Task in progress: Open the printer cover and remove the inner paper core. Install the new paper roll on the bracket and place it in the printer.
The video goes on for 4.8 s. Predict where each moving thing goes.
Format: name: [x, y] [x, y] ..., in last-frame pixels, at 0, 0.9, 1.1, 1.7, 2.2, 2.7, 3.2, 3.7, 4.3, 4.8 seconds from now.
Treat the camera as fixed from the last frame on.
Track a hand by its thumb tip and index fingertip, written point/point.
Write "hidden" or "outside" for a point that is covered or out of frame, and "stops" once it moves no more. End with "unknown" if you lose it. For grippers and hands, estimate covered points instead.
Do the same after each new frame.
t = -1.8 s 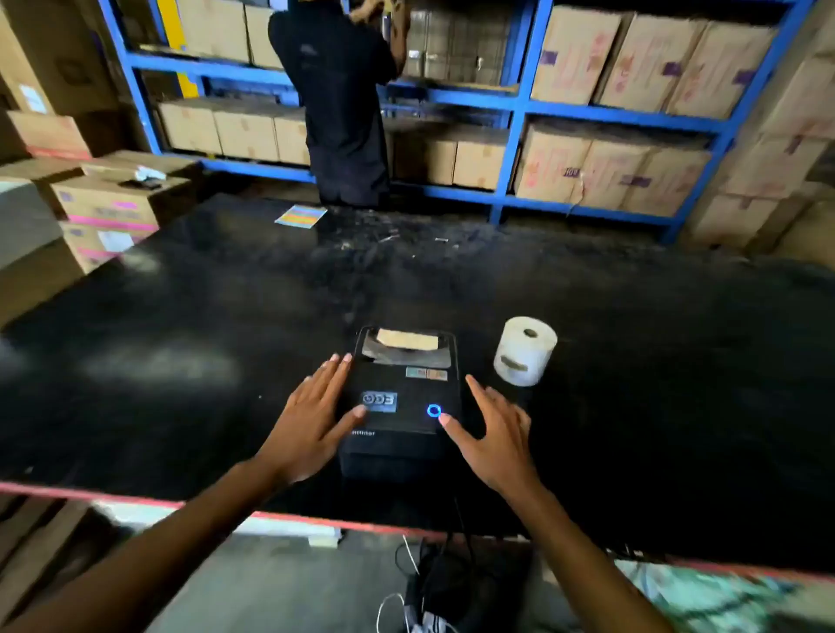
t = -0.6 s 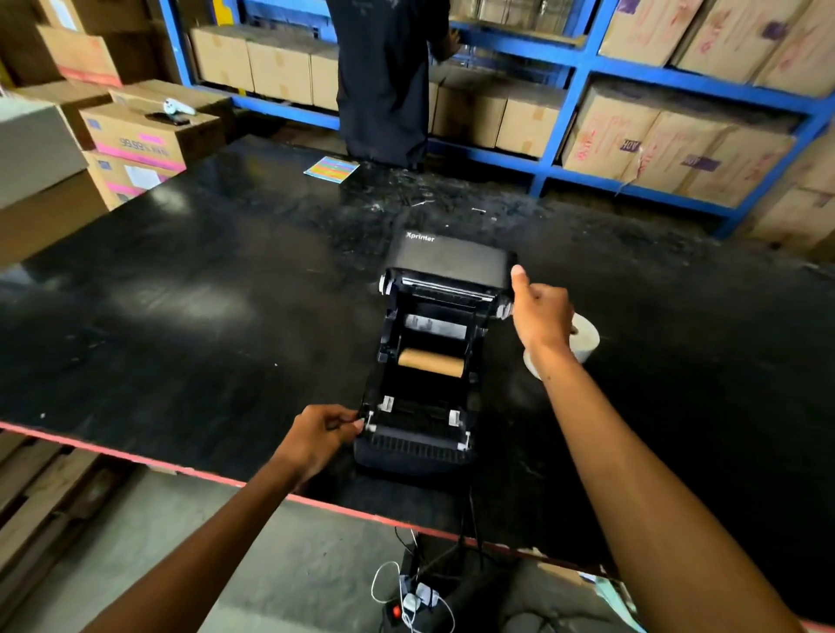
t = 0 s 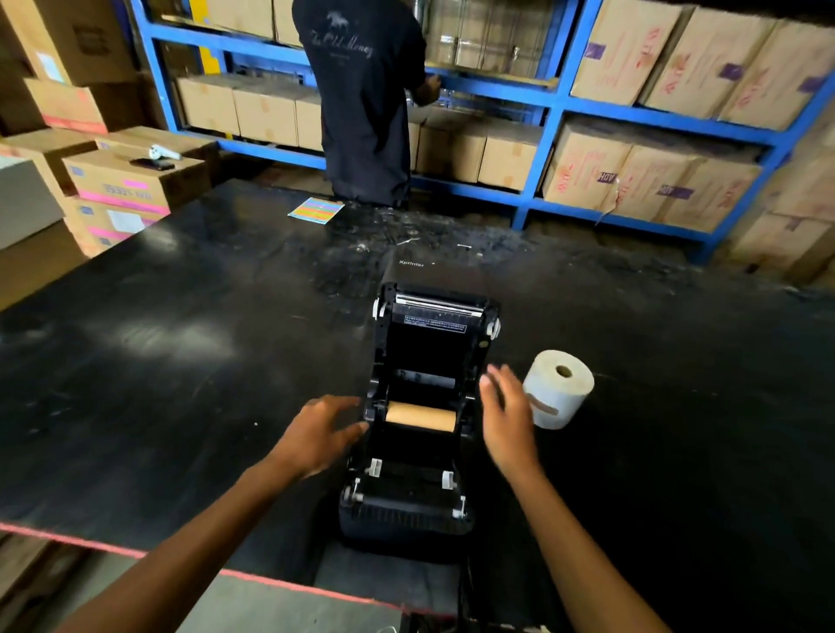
brown cardboard core: [421, 416] [558, 425] [605, 447] [611, 471] [553, 451] [559, 472] stops
white paper roll: [557, 389] [557, 389] [557, 389] [557, 389] [557, 389] [558, 387] [561, 393] [614, 430] [626, 422] [578, 426]
black roll spindle: hidden [594, 428] [641, 454] [643, 473] [597, 486] [571, 494] stops
black spindle end disc: hidden [515, 414] [557, 417] [556, 451] hidden hidden hidden hidden hidden hidden
tan tape strip: [541, 405] [541, 405] [541, 405] [541, 405] [541, 405] [548, 405] [558, 392] [625, 425] [665, 433] [677, 515]
left hand: [365, 423]/[357, 397] [525, 428]/[519, 399] [565, 439]/[550, 420] [579, 462]/[571, 449] [540, 457]/[531, 444] [536, 388]/[543, 398] [541, 379]/[541, 398] [616, 405]/[620, 423] [662, 409]/[637, 421] [588, 402]/[593, 421]
right hand: [481, 382]/[485, 367] [593, 431]/[599, 419] [642, 457]/[644, 447] [641, 474]/[644, 463] [625, 473]/[625, 464] [581, 401]/[586, 374] [584, 381]/[583, 383] [659, 425]/[644, 428] [658, 414]/[667, 411] [663, 498]/[666, 501]

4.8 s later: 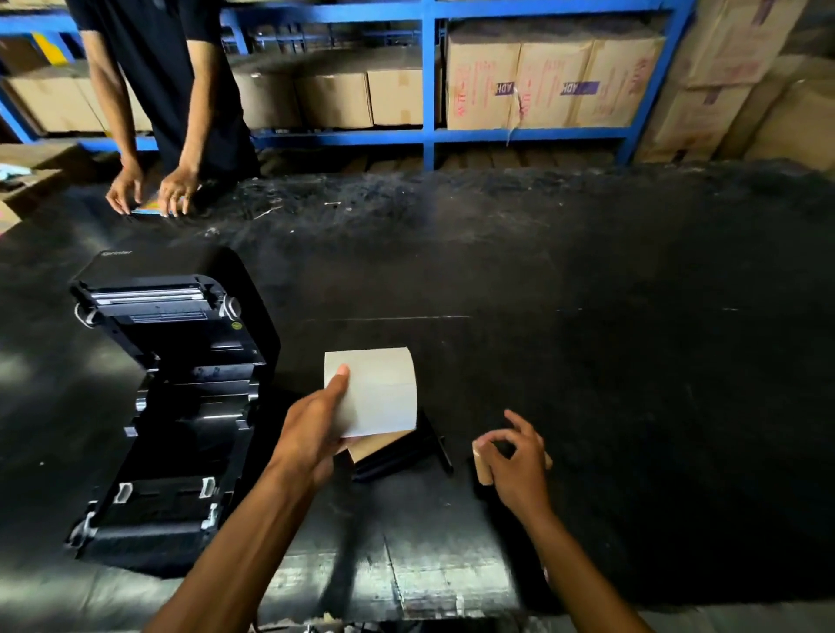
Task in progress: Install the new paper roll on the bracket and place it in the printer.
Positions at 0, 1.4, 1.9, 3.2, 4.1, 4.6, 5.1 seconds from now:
brown cardboard core: [378, 441] [378, 441] [378, 441] [385, 435] [378, 485] stops
white paper roll: [372, 392] [342, 401] [347, 390] [458, 384] [433, 383] [393, 384] [329, 383]
black roll spindle: [398, 457] [432, 375] [393, 375] [411, 375] [377, 376] [335, 383] hidden
black spindle end disc: hidden hidden hidden [360, 410] [377, 368] [337, 373] [258, 384]
left hand: [349, 369]/[362, 388] [296, 394]/[318, 388] [307, 375]/[328, 374] [381, 451]/[376, 428] [379, 394]/[376, 367] [332, 405]/[324, 372] [237, 397]/[262, 376]
right hand: [479, 445]/[478, 449] [473, 355]/[483, 343] [395, 374]/[384, 353] [481, 353]/[472, 355] [453, 350]/[440, 354] [410, 351]/[400, 350] [330, 355]/[331, 346]

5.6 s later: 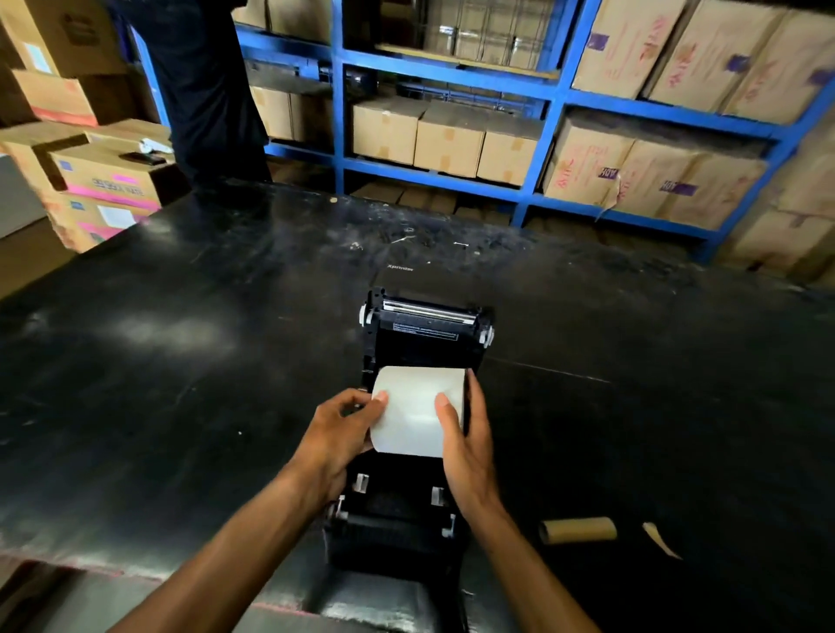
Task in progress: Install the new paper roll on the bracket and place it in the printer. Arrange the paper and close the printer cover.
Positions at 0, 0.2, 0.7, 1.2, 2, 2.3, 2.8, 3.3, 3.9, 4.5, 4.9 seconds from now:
white paper roll: [417, 411] [396, 404] [402, 413] [412, 422] stops
left hand: [387, 394]/[387, 412] [368, 393]/[368, 408] [375, 414]/[380, 415] [380, 430]/[386, 421] [384, 443]/[369, 450] [381, 449]/[363, 466] [375, 452]/[365, 472] [372, 463]/[365, 474] [365, 464]/[362, 476] [368, 462]/[365, 480] [365, 460]/[362, 471]
right hand: [436, 399]/[460, 370] [409, 391]/[438, 358] [418, 410]/[445, 375] [427, 432]/[453, 396] [434, 453]/[441, 447] [437, 459]/[442, 479] [437, 465]/[440, 476] [436, 471]/[437, 473] [434, 473]/[438, 476] [434, 481]/[437, 485] [434, 473]/[434, 480]

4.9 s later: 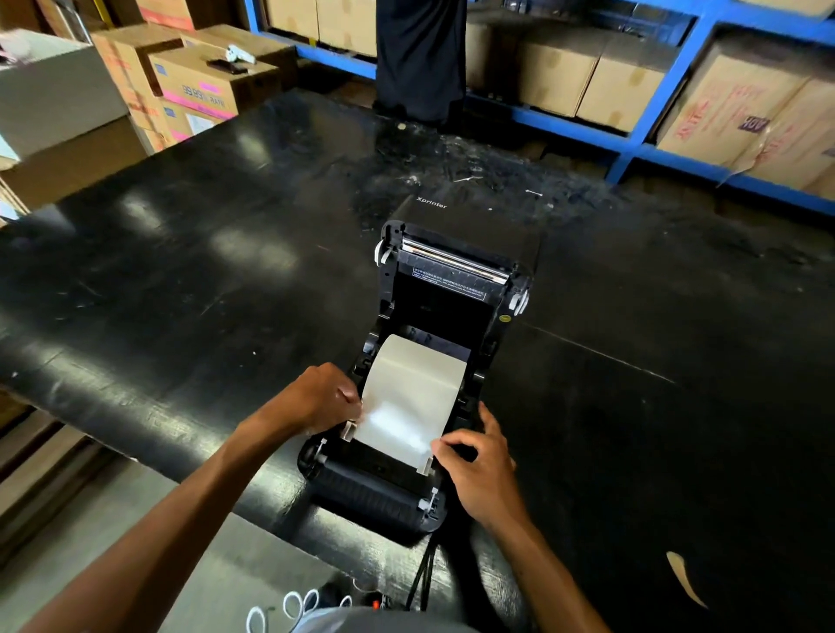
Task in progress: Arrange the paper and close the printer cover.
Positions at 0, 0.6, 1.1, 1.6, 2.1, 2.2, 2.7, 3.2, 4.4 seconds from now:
white paper roll: [415, 386] [415, 389] [412, 393] [412, 396] [412, 396] [411, 396] [409, 396] [407, 395] [399, 405]
left hand: [361, 410]/[354, 421] [353, 413]/[341, 424] [353, 412]/[337, 423] [345, 463]/[354, 453] [343, 474]/[371, 456] [341, 475]/[368, 458] [332, 465]/[352, 465] [319, 460]/[366, 447] [295, 547]/[314, 538]
right hand: [429, 442]/[427, 449] [428, 438]/[423, 444] [417, 451]/[425, 443] [384, 487]/[389, 471] [385, 489]/[389, 484] [386, 489]/[387, 485] [391, 484]/[390, 482] [389, 485]/[389, 480] [356, 583]/[355, 586]

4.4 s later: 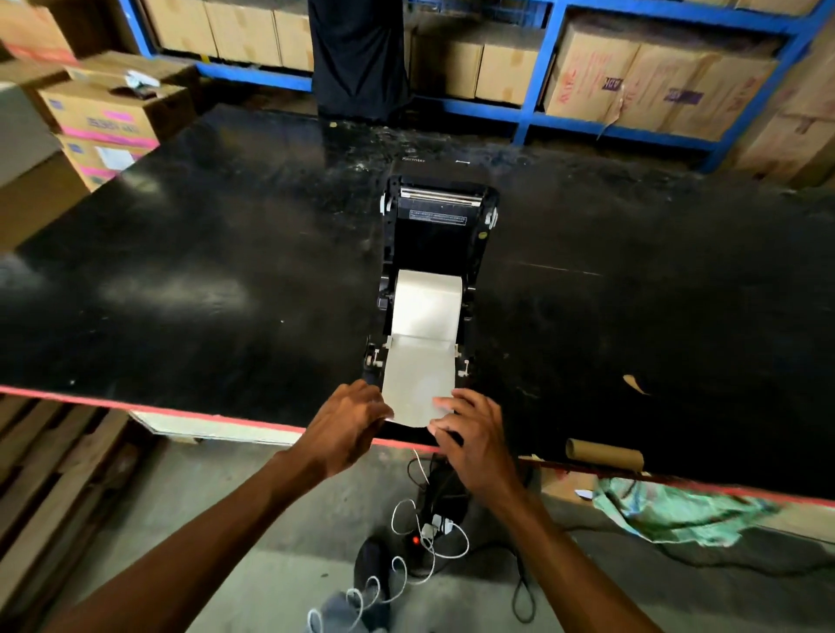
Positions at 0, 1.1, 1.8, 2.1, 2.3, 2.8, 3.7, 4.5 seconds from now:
black printer cover: [438, 213] [433, 215] [426, 307] stops
left hand: [385, 415]/[395, 409] [348, 323]/[369, 359] [369, 315]/[364, 333] [373, 322]/[356, 337] [374, 332]/[374, 355] [373, 336]/[382, 359] stops
right hand: [434, 426]/[433, 430] [467, 188]/[471, 189] [444, 370]/[472, 301] [469, 345]/[492, 317] [465, 356]/[467, 341] [466, 350]/[459, 343] stops

